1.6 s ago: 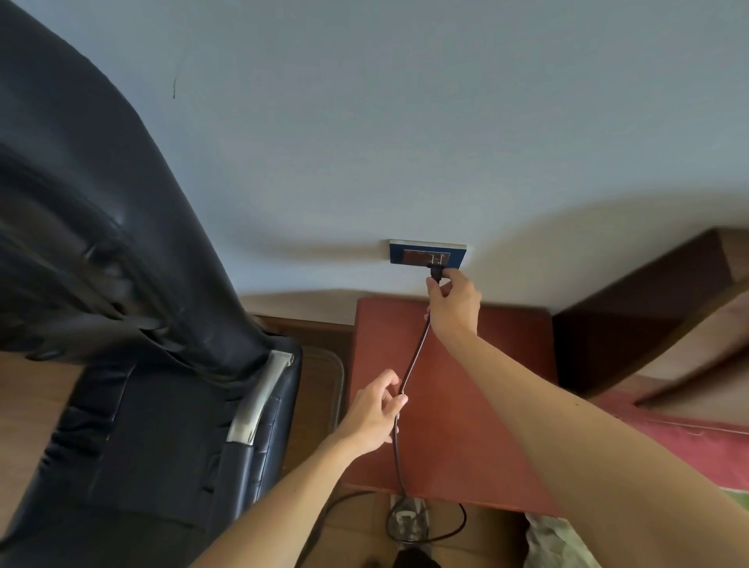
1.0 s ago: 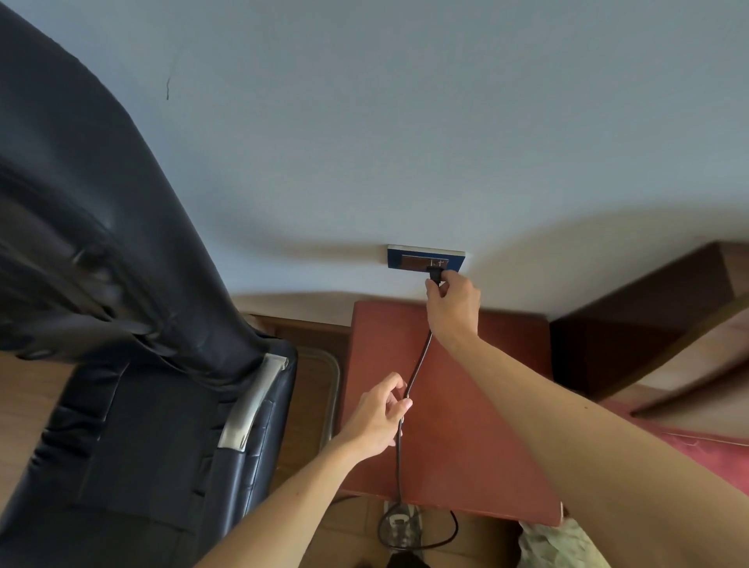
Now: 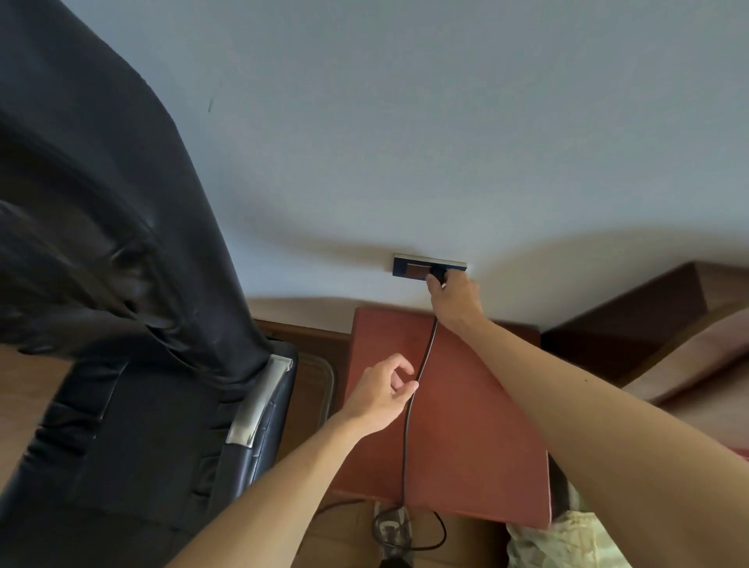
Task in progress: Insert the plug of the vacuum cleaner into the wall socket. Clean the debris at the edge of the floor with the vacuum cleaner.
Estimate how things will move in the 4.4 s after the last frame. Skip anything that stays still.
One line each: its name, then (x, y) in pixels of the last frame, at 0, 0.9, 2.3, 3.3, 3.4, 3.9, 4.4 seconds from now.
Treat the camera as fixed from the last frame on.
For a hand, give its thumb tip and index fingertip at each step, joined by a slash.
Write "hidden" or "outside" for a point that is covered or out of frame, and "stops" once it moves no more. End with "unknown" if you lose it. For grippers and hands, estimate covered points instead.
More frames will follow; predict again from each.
left hand: (417, 382)/(414, 373) (161, 307)/(85, 62) unknown
right hand: (430, 276)/(437, 290) (593, 248)/outside unknown

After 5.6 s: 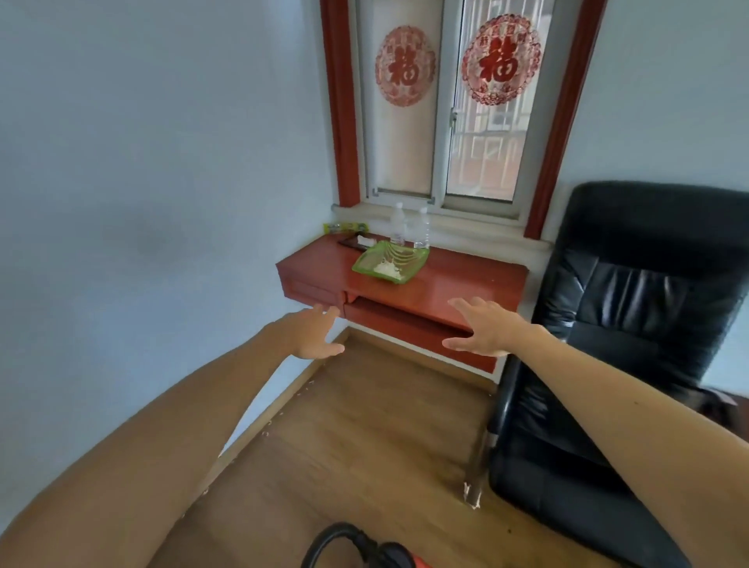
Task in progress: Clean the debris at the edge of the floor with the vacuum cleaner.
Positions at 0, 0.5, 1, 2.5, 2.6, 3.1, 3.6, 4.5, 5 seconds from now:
black ribbed vacuum hose with nozzle: (318, 545) (318, 545) (318, 545) (318, 545) outside outside outside outside outside
left hand: (343, 345)/(335, 310) (444, 428)/(435, 395) outside/(431, 535) outside outside outside outside outside outside
right hand: (443, 342)/(451, 298) (555, 454)/(565, 412) outside outside outside outside outside (314, 546)/(316, 518) (238, 548)/(236, 520)

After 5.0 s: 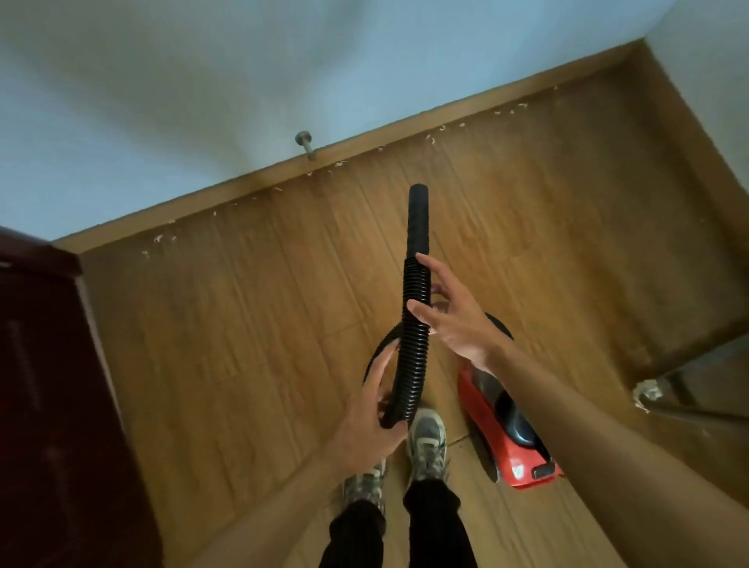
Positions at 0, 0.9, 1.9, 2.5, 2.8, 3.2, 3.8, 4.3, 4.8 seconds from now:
black ribbed vacuum hose with nozzle: (408, 381) (335, 333) (320, 325) (431, 339) (485, 383) (517, 417) (508, 412) (507, 414) (517, 406)
left hand: (414, 413)/(402, 337) (356, 352)/(317, 296) (338, 317)/(320, 274) (435, 331)/(426, 291) (480, 375)/(474, 335) (515, 420)/(509, 381) (514, 425)/(512, 388) (511, 429)/(508, 393) (520, 424)/(511, 384)
right hand: (408, 304)/(414, 256) (301, 283)/(277, 261) (305, 272)/(301, 244) (473, 352)/(485, 360) (509, 422)/(513, 432) (551, 444)/(550, 467) (551, 428)/(543, 441) (552, 429)/(544, 437) (557, 395)/(590, 405)

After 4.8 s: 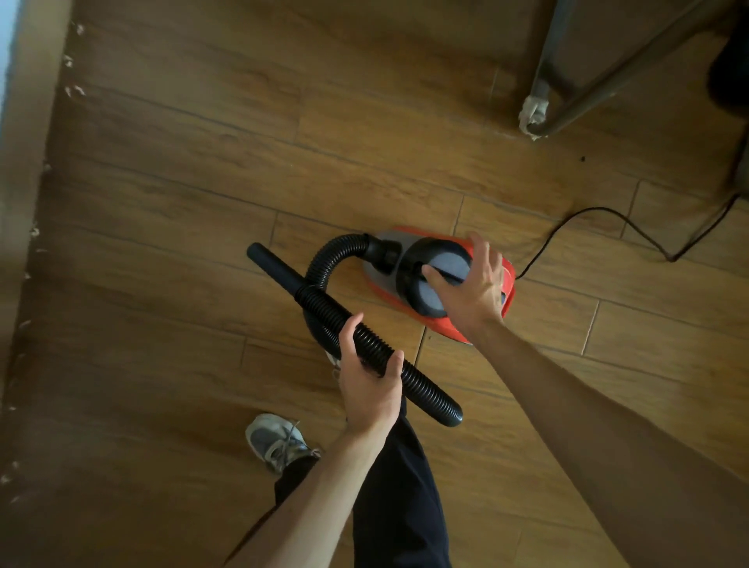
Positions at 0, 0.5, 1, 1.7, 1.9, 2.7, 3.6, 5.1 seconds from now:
black ribbed vacuum hose with nozzle: (377, 353) (287, 374) (182, 441) outside outside outside (43, 556) (38, 538)
left hand: (407, 349)/(368, 313) (303, 357)/(253, 329) (205, 433)/(142, 413) outside outside outside (30, 552)/outside (12, 537)/outside
right hand: (426, 265)/(468, 233) (240, 317)/(216, 286) (125, 410)/(87, 383) outside outside outside (8, 557)/(3, 558) (4, 527)/outside

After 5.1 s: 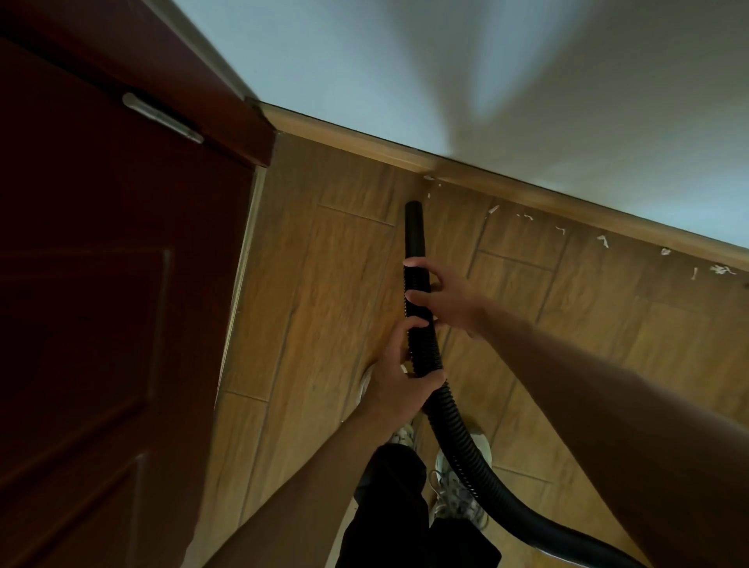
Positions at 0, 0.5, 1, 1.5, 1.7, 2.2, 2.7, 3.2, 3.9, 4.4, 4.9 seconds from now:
black ribbed vacuum hose with nozzle: (442, 410) (455, 403) (452, 394) (469, 402) (470, 403) (459, 419) (470, 430) (492, 430) (531, 447) (547, 454) (567, 465)
left hand: (444, 372)/(433, 324) (457, 360)/(447, 312) (447, 345)/(435, 298) (470, 351)/(463, 303) (475, 357)/(469, 310) (468, 373)/(466, 326) (481, 380)/(484, 334) (505, 375)/(507, 329) (544, 392)/(548, 345) (564, 401)/(566, 351) (589, 414)/(591, 364)
right hand: (409, 293)/(403, 263) (424, 282)/(421, 251) (409, 269)/(405, 236) (437, 271)/(435, 238) (445, 277)/(444, 244) (444, 292)/(445, 258) (467, 297)/(471, 264) (489, 292)/(490, 258) (526, 308)/(524, 274) (542, 313)/(541, 279) (565, 324)/(564, 290)

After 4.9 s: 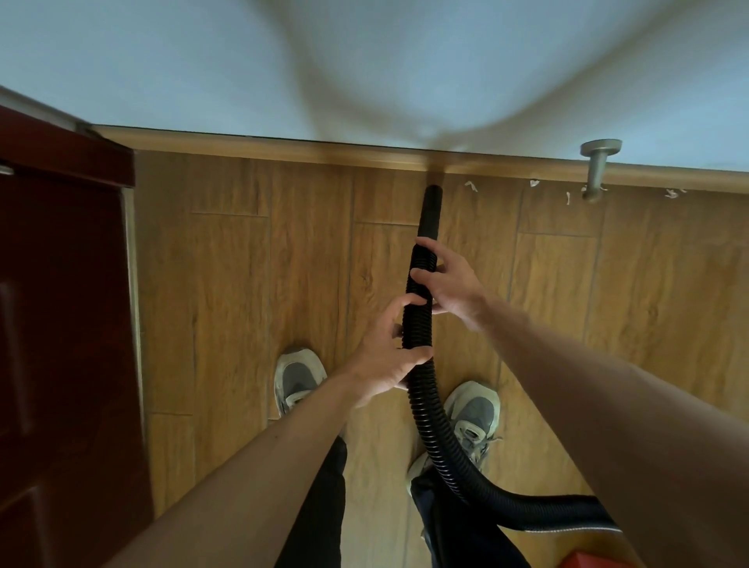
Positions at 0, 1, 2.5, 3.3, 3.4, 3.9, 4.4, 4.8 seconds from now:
black ribbed vacuum hose with nozzle: (427, 408) (479, 408) (542, 404) (546, 398) (547, 397) (570, 384) (577, 365) (602, 344)
left hand: (433, 353)/(430, 304) (488, 355)/(489, 306) (559, 352)/(564, 308) (568, 351)/(577, 310) (571, 350)/(580, 309) (597, 346)/(606, 303) (611, 338)/(625, 296) (636, 326)/(656, 285)
right hand: (415, 272)/(415, 239) (467, 273)/(467, 239) (539, 274)/(540, 242) (558, 274)/(562, 240) (559, 274)/(564, 238) (580, 267)/(578, 231) (597, 261)/(597, 225) (616, 250)/(615, 216)

